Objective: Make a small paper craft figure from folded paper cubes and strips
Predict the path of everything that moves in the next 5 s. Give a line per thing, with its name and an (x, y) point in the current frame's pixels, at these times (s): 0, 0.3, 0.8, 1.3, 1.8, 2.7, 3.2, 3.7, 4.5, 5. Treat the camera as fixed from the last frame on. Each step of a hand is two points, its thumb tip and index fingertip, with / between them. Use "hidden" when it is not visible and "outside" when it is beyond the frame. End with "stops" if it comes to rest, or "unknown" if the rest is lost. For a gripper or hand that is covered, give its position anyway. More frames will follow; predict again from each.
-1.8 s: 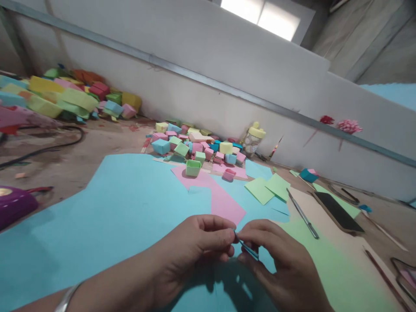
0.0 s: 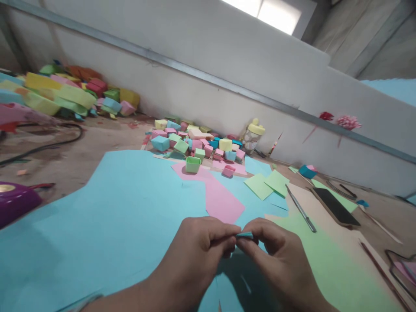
small folded blue paper piece: (244, 236) (242, 237) (243, 238) (243, 236) (236, 222) (238, 229) (238, 234) (237, 237) (239, 231) (240, 227)
left hand: (234, 244)/(247, 252) (238, 241)/(247, 215) (234, 247)/(245, 245) (247, 250)/(251, 248) (243, 228)/(242, 218) (237, 245)/(251, 243) (236, 244)/(252, 248) (242, 241)/(255, 220) (245, 238)/(244, 216) (245, 221)/(246, 233)
right hand: (239, 240)/(241, 252) (234, 244)/(234, 236) (237, 247)/(240, 243) (245, 239)/(247, 253) (253, 235)/(245, 228) (242, 232)/(239, 239) (241, 236)/(247, 243) (237, 239)/(243, 244) (239, 246)/(248, 257) (255, 232)/(250, 233)

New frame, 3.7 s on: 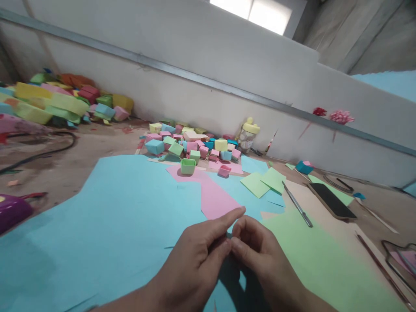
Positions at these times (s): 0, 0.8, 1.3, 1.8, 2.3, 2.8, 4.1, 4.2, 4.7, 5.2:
small folded blue paper piece: (229, 236) (231, 230) (232, 226) (235, 240) (237, 244) (238, 247) (237, 244) (237, 244) (228, 239) hidden
left hand: (235, 240)/(248, 218) (237, 237)/(238, 214) (236, 219)/(238, 232) (239, 232)/(233, 248) (242, 241)/(237, 258) (244, 250)/(236, 264) (248, 256)/(236, 287) (240, 228)/(236, 269) (229, 250)/(218, 265) (223, 284)/(212, 300)
right hand: (229, 238)/(237, 243) (232, 244)/(242, 255) (248, 230)/(242, 231) (246, 241)/(238, 247) (246, 243)/(237, 253) (236, 247)/(242, 256) (234, 267)/(240, 272) (235, 252)/(244, 251) (238, 245)/(229, 242) (242, 270)/(250, 282)

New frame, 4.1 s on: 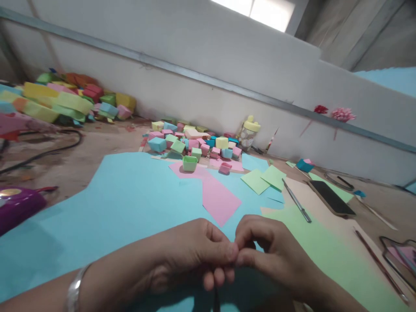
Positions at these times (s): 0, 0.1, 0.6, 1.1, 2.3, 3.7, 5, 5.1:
small folded blue paper piece: (236, 235) (235, 235) (228, 231) hidden (225, 221) (172, 172) stops
blue paper strip: (190, 199) (190, 199) (190, 199) (190, 199) (190, 199) (216, 205) (234, 194) (235, 188)
left hand: (246, 244)/(234, 273) (239, 219)/(235, 257) (228, 240)/(218, 254) (222, 271)/(212, 284) (228, 231)/(226, 221) (200, 222)/(212, 198) (220, 198)/(213, 204) (218, 192)/(210, 201)
right hand: (233, 255)/(239, 259) (234, 242)/(242, 241) (237, 236)/(229, 233) (241, 258)/(248, 269) (235, 225)/(233, 214) (239, 228)/(233, 230) (254, 209)/(252, 218) (255, 205)/(255, 214)

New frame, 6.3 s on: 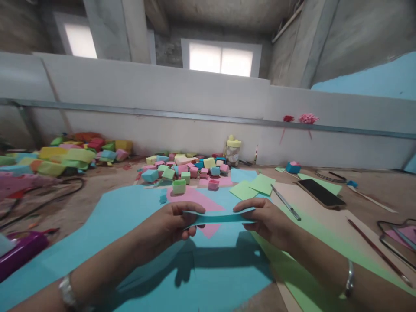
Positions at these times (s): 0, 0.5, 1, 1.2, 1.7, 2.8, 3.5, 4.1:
blue paper strip: (221, 218) (215, 250) (211, 252) (212, 251) (214, 244) (208, 259) (215, 258) (208, 258)
left hand: (200, 220)/(202, 215) (207, 239)/(217, 260) (210, 265)/(212, 273) (208, 264)/(204, 275) (203, 242)/(192, 259) (193, 260)/(189, 259) (186, 262)/(196, 267) (181, 260)/(200, 263)
right hand: (240, 217)/(235, 211) (239, 241)/(230, 242) (228, 238)/(227, 247) (231, 242)/(232, 249) (238, 240)/(238, 245) (239, 245)/(234, 251) (239, 249)/(240, 266) (236, 258)/(231, 271)

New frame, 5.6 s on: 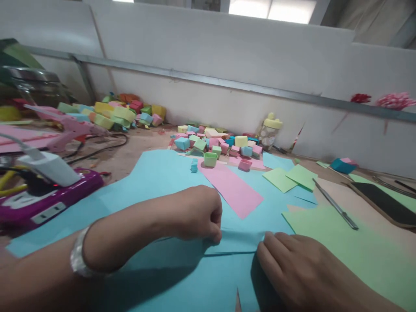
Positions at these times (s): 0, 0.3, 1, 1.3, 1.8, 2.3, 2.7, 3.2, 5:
blue paper strip: (237, 243) (238, 242) (242, 241) (248, 242) (257, 240) (251, 238) (261, 238) (265, 229) (250, 233)
left hand: (216, 239)/(213, 242) (212, 243)/(213, 237) (211, 244)/(224, 241) (205, 236)/(237, 254) unknown
right hand: (278, 262)/(271, 272) (272, 262)/(269, 272) (277, 256)/(271, 262) (272, 245)/(264, 253) (284, 247)/(252, 234) (271, 255)/(268, 257) (277, 231)/(276, 235) (280, 221)/(275, 223) (268, 230)/(272, 246)

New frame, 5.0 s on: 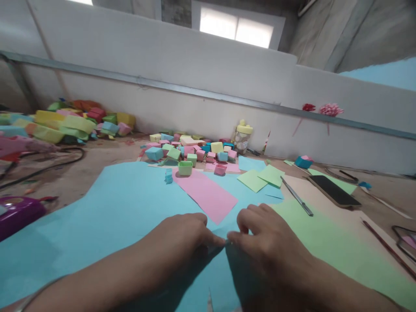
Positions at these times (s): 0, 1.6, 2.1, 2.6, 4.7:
blue paper strip: (222, 238) (204, 251) (205, 237) (227, 208) (230, 198)
right hand: (238, 232)/(243, 246) (238, 236)/(248, 253) (245, 238)/(244, 246) (250, 217)/(241, 217) (251, 211)/(246, 209)

